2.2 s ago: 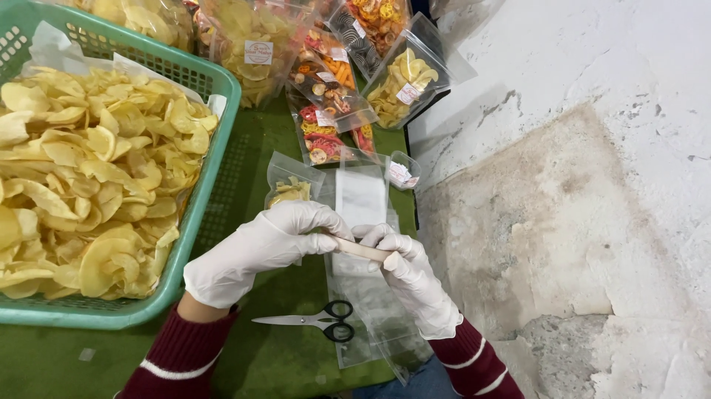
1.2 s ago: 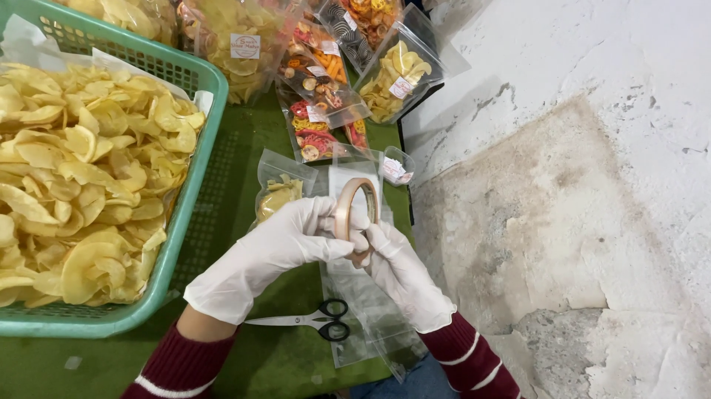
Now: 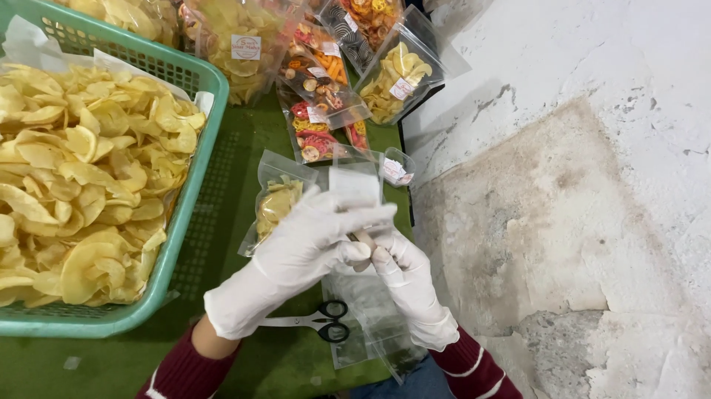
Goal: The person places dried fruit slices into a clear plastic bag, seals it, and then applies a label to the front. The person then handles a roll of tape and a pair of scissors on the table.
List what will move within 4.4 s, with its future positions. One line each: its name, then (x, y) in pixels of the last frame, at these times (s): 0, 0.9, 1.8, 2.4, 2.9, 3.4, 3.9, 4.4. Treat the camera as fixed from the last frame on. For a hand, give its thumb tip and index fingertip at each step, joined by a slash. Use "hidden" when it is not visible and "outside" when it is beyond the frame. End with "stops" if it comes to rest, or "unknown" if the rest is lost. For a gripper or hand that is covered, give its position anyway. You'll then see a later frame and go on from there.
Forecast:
thin tan tape roll: (361, 244) (338, 223) (347, 227) (359, 245) (364, 257) (360, 257) (370, 269) (380, 280)
left hand: (376, 253)/(390, 215) (307, 180)/(331, 203) (312, 206)/(326, 219) (352, 235)/(348, 250) (342, 221)/(339, 245) (378, 254)/(370, 244) (387, 284)/(367, 287) (402, 273)/(378, 292)
right hand: (375, 247)/(363, 262) (366, 282)/(420, 202) (377, 261)/(358, 255) (367, 262)/(359, 261) (394, 274)/(346, 242) (414, 197)/(456, 176) (359, 201)/(463, 168) (367, 206)/(429, 143)

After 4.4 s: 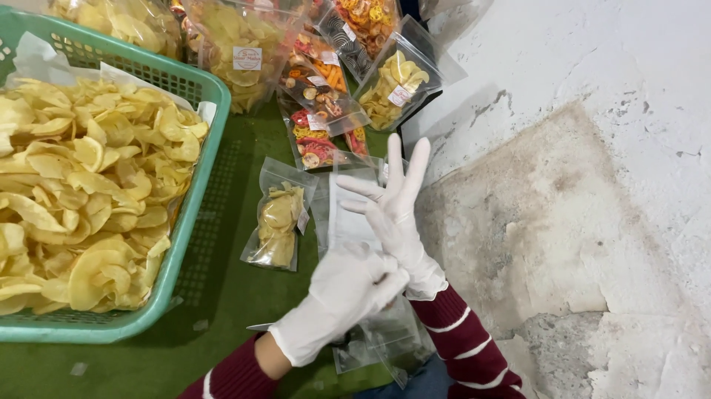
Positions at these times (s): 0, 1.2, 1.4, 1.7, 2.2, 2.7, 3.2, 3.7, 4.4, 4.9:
thin tan tape roll: (380, 279) (297, 185) (307, 192) (328, 202) (346, 193) (307, 284) (305, 303) (272, 341) (351, 230) (318, 178)
left hand: (401, 272)/(378, 290) (321, 200)/(260, 137) (315, 190)/(266, 145) (300, 179)/(285, 144) (297, 183)/(281, 128) (248, 214)/(264, 137) (291, 198)/(339, 164) (238, 181)/(225, 136) (330, 228)/(337, 219) (283, 174)/(296, 182)
right hand: (366, 205)/(425, 143) (277, 335)/(276, 347) (284, 270)/(302, 282) (338, 205)/(387, 147) (375, 194)/(369, 187) (303, 244)/(303, 240) (298, 264)/(299, 272) (261, 312)/(267, 319) (365, 184)/(358, 170) (331, 236)/(412, 155)

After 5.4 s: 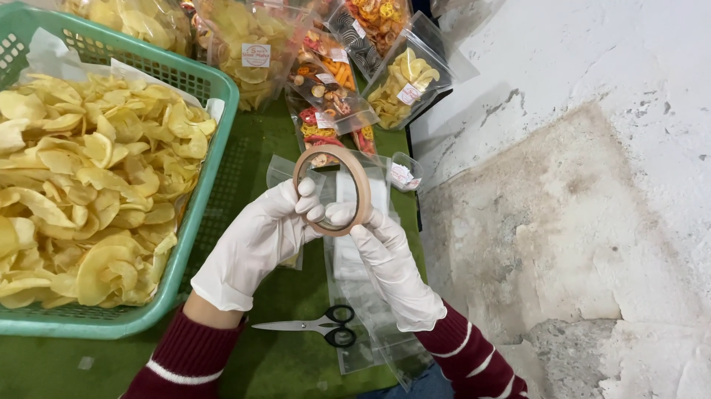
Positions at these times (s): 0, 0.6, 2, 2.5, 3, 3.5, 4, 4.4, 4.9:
thin tan tape roll: (331, 191) (330, 210) (346, 235) (352, 238) (345, 236) (341, 228) (334, 222) (335, 222) (352, 237)
left hand: (300, 184)/(309, 190) (282, 186)/(295, 208) (313, 199)/(326, 220) (331, 243)/(372, 210) (322, 221)/(352, 198) (293, 196)/(331, 205) (290, 179)/(315, 188) (299, 178)/(324, 196) (313, 220)/(344, 201)
right hand: (348, 221)/(336, 208) (359, 226)/(344, 232) (371, 268)/(361, 247) (364, 257)/(356, 224) (365, 278)/(362, 224) (380, 284)/(516, 210) (380, 249)/(364, 243) (374, 258)/(364, 225) (387, 252)/(369, 241)

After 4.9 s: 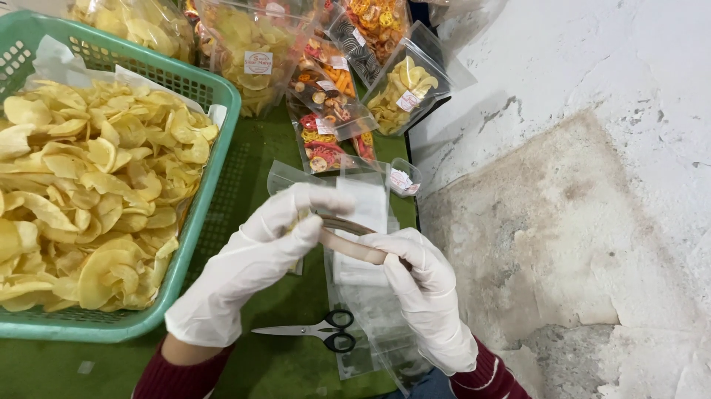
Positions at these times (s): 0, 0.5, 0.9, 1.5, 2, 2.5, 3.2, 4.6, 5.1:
thin tan tape roll: (353, 241) (367, 251) (364, 247) (361, 244) (358, 248) (356, 245) (363, 245) (373, 259) (376, 258)
left hand: (316, 224)/(346, 205) (347, 250)/(349, 254) (355, 255)/(350, 256) (360, 253)/(350, 255) (342, 244)/(338, 252) (347, 249)/(345, 249) (336, 225)/(334, 237) (354, 265)/(344, 278) (355, 263)/(345, 281)
right hand: (387, 256)/(370, 244) (395, 257)/(380, 241) (382, 257)/(373, 247) (374, 252)/(368, 249) (368, 255)/(361, 255) (356, 251)/(352, 247) (395, 262)/(370, 228) (395, 259)/(380, 255) (395, 255)/(377, 250)

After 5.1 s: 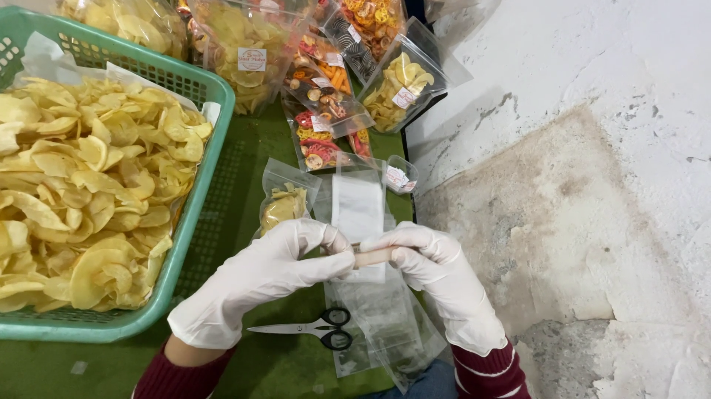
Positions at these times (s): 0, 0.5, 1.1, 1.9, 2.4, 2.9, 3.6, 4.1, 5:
thin tan tape roll: (371, 255) (377, 209) (360, 206) (354, 210) (359, 204) (370, 208) (355, 207) stops
left hand: (350, 260)/(340, 279) (372, 253)/(366, 231) (373, 251)/(363, 233) (370, 246)/(365, 245) (366, 246)/(367, 225) (362, 232)/(370, 222) (369, 247)/(366, 222) (365, 250)/(367, 227) (372, 250)/(368, 228)
right hand: (390, 252)/(372, 247) (384, 252)/(383, 220) (383, 241)/(369, 235) (382, 236)/(372, 259) (380, 242)/(375, 213) (376, 237)/(371, 207) (382, 232)/(375, 218) (382, 234)/(372, 220) (384, 231)/(367, 220)

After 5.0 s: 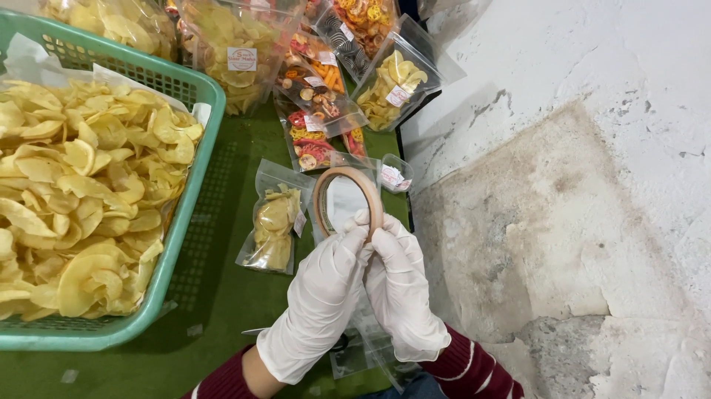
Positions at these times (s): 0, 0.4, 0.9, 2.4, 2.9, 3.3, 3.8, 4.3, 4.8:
thin tan tape roll: (348, 207) (351, 210) (348, 207) (350, 265) (349, 268) (349, 272) (360, 257) (373, 238) (373, 258)
left hand: (365, 250)/(360, 228) (366, 249)/(368, 230) (363, 250)/(360, 226) (340, 256)/(336, 270) (340, 262)/(329, 263) (346, 254)/(329, 264) (343, 272)/(332, 254) (343, 231)/(327, 258) (346, 255)/(336, 271)
right hand: (377, 230)/(359, 219) (382, 230)/(366, 228) (375, 235)/(363, 218) (355, 262)/(360, 269) (352, 268)/(362, 270) (352, 268)/(360, 280) (344, 258)/(353, 272) (385, 254)/(404, 176) (394, 252)/(375, 242)

